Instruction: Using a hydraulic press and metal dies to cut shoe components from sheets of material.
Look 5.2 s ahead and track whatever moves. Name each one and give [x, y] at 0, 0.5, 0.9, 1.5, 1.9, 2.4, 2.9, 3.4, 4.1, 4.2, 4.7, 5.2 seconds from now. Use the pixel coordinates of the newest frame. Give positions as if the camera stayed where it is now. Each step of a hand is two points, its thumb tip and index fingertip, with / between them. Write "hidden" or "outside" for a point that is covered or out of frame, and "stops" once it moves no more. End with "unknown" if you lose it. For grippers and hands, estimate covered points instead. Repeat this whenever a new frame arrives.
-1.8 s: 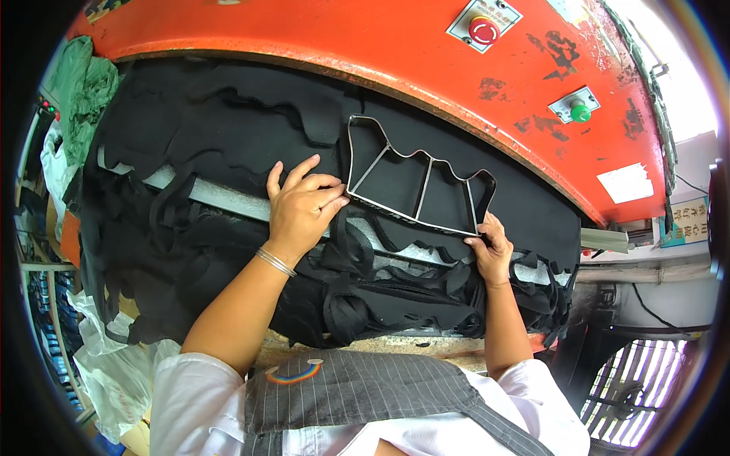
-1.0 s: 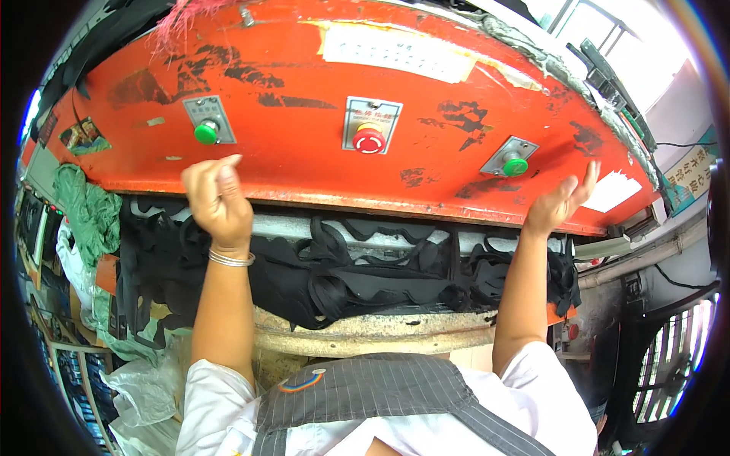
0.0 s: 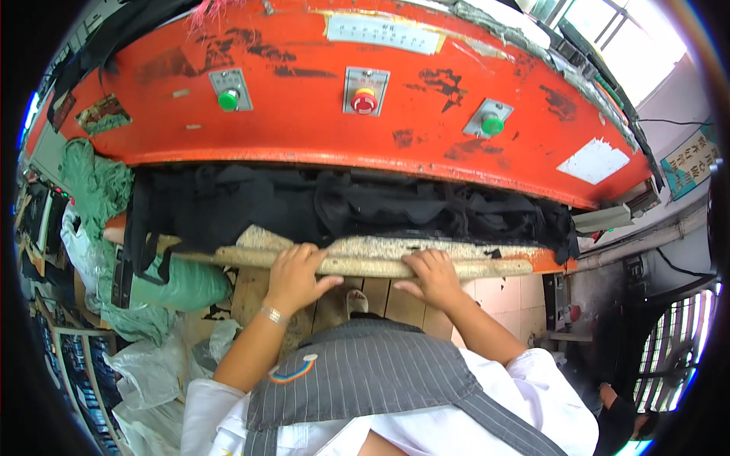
wavy metal cutting die: hidden hidden [366, 171] [355, 186] [374, 157] [372, 154] [365, 156] [367, 150] [367, 154] [368, 154] [373, 159] hidden
sliding press table with handle bar: [371, 260] [365, 259] [373, 312] stops
left hand: [339, 282]/[324, 253] [338, 278]/[323, 255] [308, 238]/[306, 235] [331, 202]/[328, 191] [337, 216]/[332, 195] [339, 215]/[333, 195] [315, 154]/[312, 149] [319, 163]/[316, 158] [321, 167]/[319, 163] [321, 167]/[319, 164] [307, 152]/[302, 142] [256, 83]/[251, 98]
right hand: [399, 286]/[405, 258] [394, 281]/[404, 260] [389, 257]/[393, 242] [376, 239]/[376, 225] [387, 189]/[393, 180] [374, 184]/[380, 177] [408, 184]/[420, 160] [413, 180]/[419, 168] [419, 185]/[426, 175] [420, 185]/[427, 174] [469, 159]/[479, 150] [478, 78]/[499, 67]

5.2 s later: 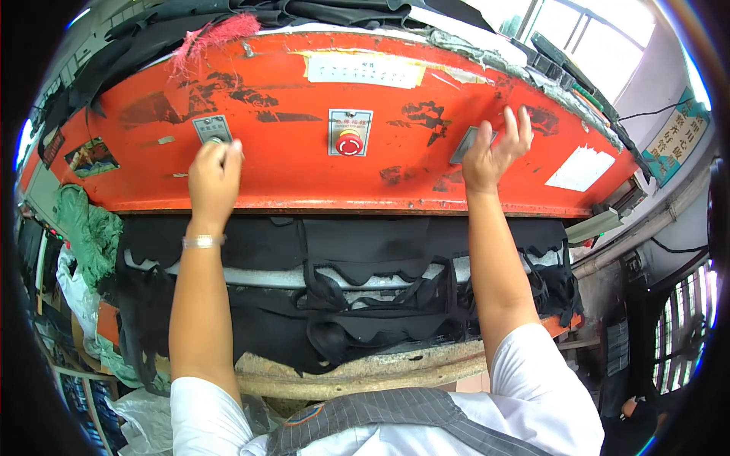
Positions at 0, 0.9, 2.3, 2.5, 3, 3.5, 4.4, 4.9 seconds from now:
wavy metal cutting die: hidden hidden [366, 179] [359, 177] [360, 170] [545, 182] [498, 230] [478, 239]
sliding press table with handle bar: [371, 374] [364, 371] [408, 379] stops
left hand: [237, 145]/[234, 162] [339, 398]/[337, 377] [344, 182]/[335, 180] [340, 183]/[331, 181] [308, 169]/[312, 162] [348, 170]/[346, 159] [412, 210]/[405, 189] [437, 276]/[430, 264]
right hand: [483, 123]/[506, 109] [382, 398]/[379, 381] [360, 193]/[377, 190] [354, 192]/[373, 191] [383, 198]/[389, 201] [533, 173]/[533, 164] [511, 252]/[514, 246] [494, 263]/[494, 250]

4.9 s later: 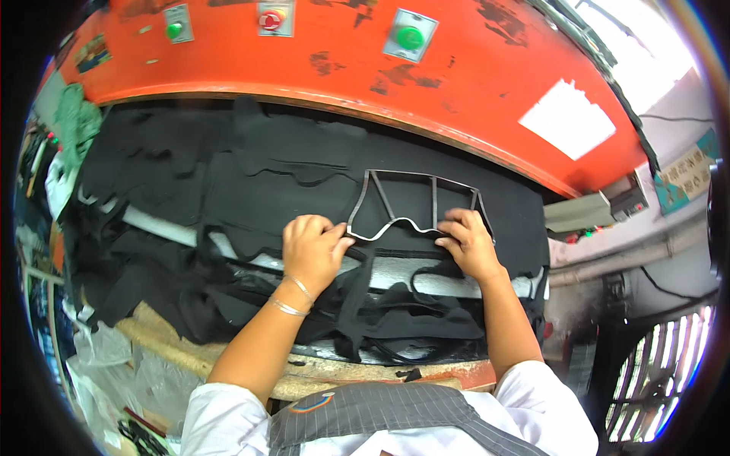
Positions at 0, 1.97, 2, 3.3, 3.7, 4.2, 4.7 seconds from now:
wavy metal cutting die: [416, 205] hidden hidden [425, 170] [420, 199] [440, 153] [406, 146]
left hand: [349, 245]/[342, 226] [129, 37]/[103, 50] [131, 33]/[104, 46] [335, 212]/[332, 193] [367, 220]/[365, 212] [398, 243]/[391, 211] [398, 243]/[392, 215]
right hand: [438, 243]/[442, 227] [388, 61]/[404, 52] [387, 59]/[402, 51] [433, 240]/[440, 213] [432, 247]/[437, 223] [468, 189]/[475, 187] [438, 177]/[446, 161]

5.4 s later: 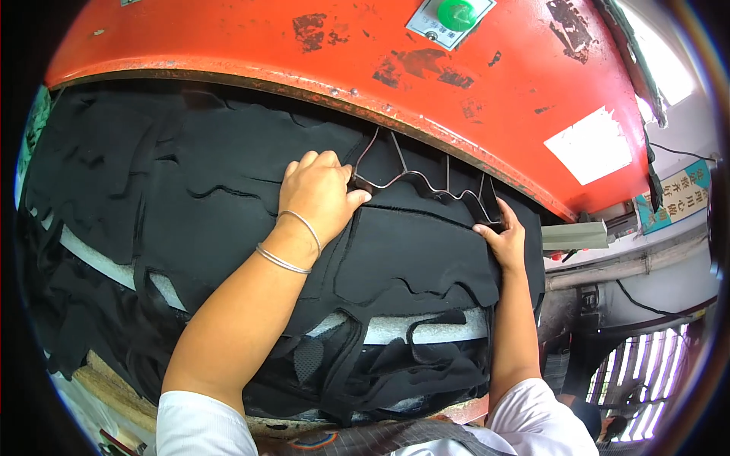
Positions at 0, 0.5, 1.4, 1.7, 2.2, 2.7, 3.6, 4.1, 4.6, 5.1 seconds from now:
wavy metal cutting die: [428, 177] [427, 178] hidden hidden hidden [506, 205] [426, 166] [440, 153] [505, 122] [543, 234]
sliding press table with handle bar: [279, 431] [279, 431] [279, 431] [279, 431] [362, 420] [400, 409] stops
right hand: [474, 227]/[495, 199] [468, 225]/[494, 196] [399, 73]/[440, 67] [383, 345]/[393, 321] [397, 447]/[402, 428] [500, 309]/[494, 295] [505, 191]/[512, 145] [418, 196]/[418, 163] [468, 181]/[458, 139] [533, 196]/[534, 195]

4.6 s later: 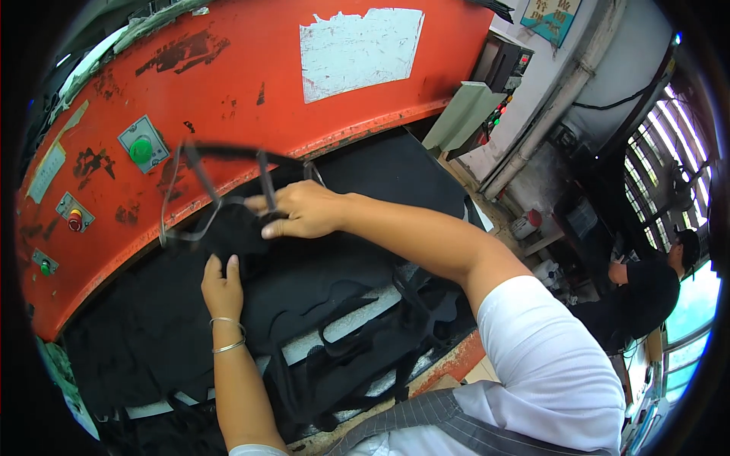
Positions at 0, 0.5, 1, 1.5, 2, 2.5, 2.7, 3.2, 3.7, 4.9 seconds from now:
wavy metal cutting die: [234, 188] [423, 176] stops
stack of black fabric sheets: [268, 291] [268, 291] [268, 291] [330, 264] [324, 268] [295, 273] [279, 284] [310, 288] [411, 263] [266, 339]
small black fabric piece: hidden hidden hidden hidden hidden hidden hidden [484, 218] [532, 213] [298, 395]
left hand: [232, 257]/[219, 252] [268, 234]/[256, 210] [270, 229]/[247, 206] [260, 235]/[237, 215] [412, 240]/[399, 215] [385, 209]/[368, 200] [386, 213]/[370, 207] [408, 228]/[387, 224] [513, 254]/[467, 210] [433, 266]/[432, 262]
right hand: [266, 235]/[250, 205] [382, 153]/[384, 150] [443, 163]/[440, 169] [430, 170]/[423, 180] [448, 159]/[442, 168] [447, 207]/[440, 203] [457, 223]/[449, 217] [517, 222]/[515, 217] [572, 191]/[550, 187] [461, 177]/[461, 180]

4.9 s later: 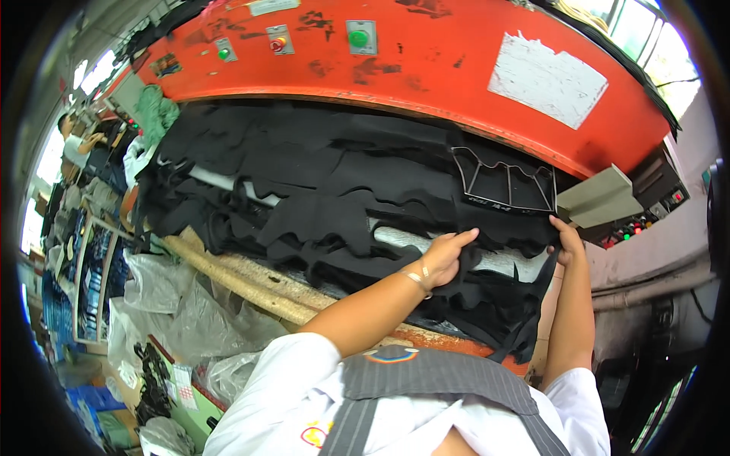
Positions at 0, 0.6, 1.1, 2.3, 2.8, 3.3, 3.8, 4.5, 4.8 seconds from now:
stack of black fabric sheets: [342, 171] [344, 174] [357, 162] stops
small black fabric piece: [319, 219] [333, 227] [286, 238] [258, 437] [278, 441] hidden hidden hidden hidden
left hand: [476, 230]/[479, 232] [314, 206]/[300, 201] [274, 224]/[265, 221] [266, 434]/[273, 440] [278, 447]/[278, 449] [216, 327]/[211, 323] [245, 211]/[241, 198] [431, 148]/[428, 133] [438, 158]/[447, 141]
right hand: [550, 216]/[549, 220] [547, 232]/[551, 234] [570, 209]/[580, 208] [421, 189]/[422, 172] [570, 202]/[574, 190] [519, 276]/[533, 275] [526, 218]/[539, 205] [517, 229]/[527, 224] [517, 237]/[529, 232]

